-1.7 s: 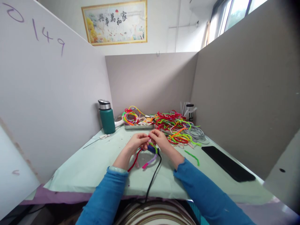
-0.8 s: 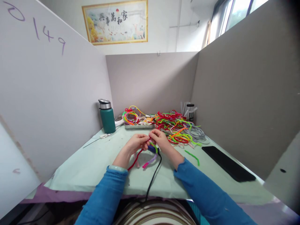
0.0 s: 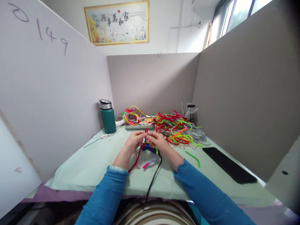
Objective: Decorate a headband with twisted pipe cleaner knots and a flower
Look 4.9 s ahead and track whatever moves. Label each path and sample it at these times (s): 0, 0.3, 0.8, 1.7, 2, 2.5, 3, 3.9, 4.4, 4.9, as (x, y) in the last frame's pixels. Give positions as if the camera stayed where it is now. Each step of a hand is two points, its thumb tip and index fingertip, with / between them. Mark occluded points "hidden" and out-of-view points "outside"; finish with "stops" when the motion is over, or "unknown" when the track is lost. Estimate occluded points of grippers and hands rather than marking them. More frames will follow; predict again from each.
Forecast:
red pipe cleaner: (142, 147) (146, 149) (149, 149) (155, 147) (154, 146) (151, 145) (147, 145) (146, 145) (149, 146) (150, 146)
right hand: (147, 137)/(147, 139) (145, 139)/(145, 142) (146, 139)/(147, 142) (151, 134)/(151, 137) (151, 134)/(152, 136) (152, 132)/(152, 134) (150, 134)/(149, 133) (150, 134)/(151, 136) stops

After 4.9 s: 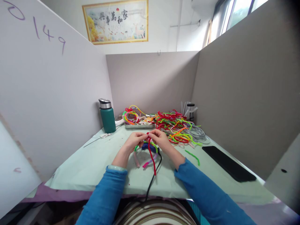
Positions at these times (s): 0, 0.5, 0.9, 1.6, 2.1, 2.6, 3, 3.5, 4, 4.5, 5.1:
red pipe cleaner: (150, 146) (146, 144) (145, 144) (146, 142) (145, 143) (145, 142) (145, 142) (145, 142) (147, 140) stops
left hand: (149, 135)/(149, 139) (150, 135)/(148, 138) (150, 136)/(148, 139) (149, 136)/(148, 138) (149, 136)/(147, 138) (149, 137)/(148, 139) (149, 137)/(148, 140) (147, 134)/(146, 135) (145, 133)/(143, 134) (147, 135)/(146, 136) (148, 137)/(148, 139)
right hand: (149, 134)/(150, 136) (149, 133)/(150, 136) (149, 135)/(149, 137) (151, 132)/(150, 133) (149, 135)/(151, 136) (149, 135)/(150, 135) (149, 135)/(150, 136) (145, 138)/(146, 140) (146, 138)/(148, 141) (147, 135)/(148, 137) (148, 137)/(149, 136)

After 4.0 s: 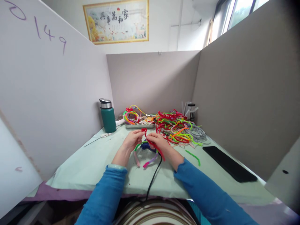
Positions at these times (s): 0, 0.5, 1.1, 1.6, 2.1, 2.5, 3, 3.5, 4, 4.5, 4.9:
left hand: (146, 133)/(144, 134) (148, 135)/(146, 136) (149, 136)/(148, 139) (147, 134)/(146, 136) (147, 135)/(145, 136) (148, 135)/(147, 137) (148, 134)/(145, 137) (149, 135)/(147, 137) stops
right hand: (146, 137)/(148, 140) (148, 135)/(149, 137) (148, 137)/(149, 136) (145, 138)/(147, 142) (148, 136)/(150, 140) (149, 133)/(151, 137) stops

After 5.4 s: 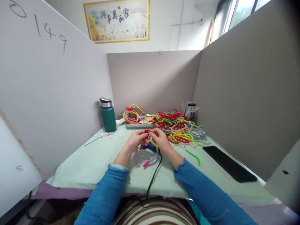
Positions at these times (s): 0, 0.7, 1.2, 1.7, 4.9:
right hand: (150, 132)/(151, 134) (150, 132)/(151, 134) (150, 132)/(151, 135) (149, 132)/(151, 135) (162, 134)/(159, 127)

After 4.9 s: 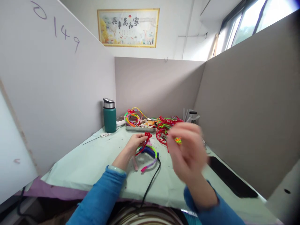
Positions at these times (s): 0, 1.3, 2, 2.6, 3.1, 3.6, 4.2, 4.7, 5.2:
right hand: (164, 141)/(162, 134) (151, 137)/(151, 140) (152, 136)/(153, 139) (152, 136)/(154, 140) (152, 137)/(153, 140) (152, 136)/(153, 140) (152, 135)/(151, 138) (153, 134)/(153, 138) (145, 142)/(146, 145)

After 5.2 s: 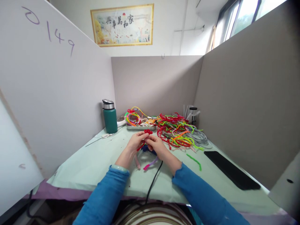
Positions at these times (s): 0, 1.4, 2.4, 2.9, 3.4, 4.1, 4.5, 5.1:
right hand: (146, 140)/(146, 143) (152, 135)/(152, 138) (151, 137)/(152, 139) (150, 137)/(152, 139) (151, 137)/(152, 140) (150, 137)/(150, 138) stops

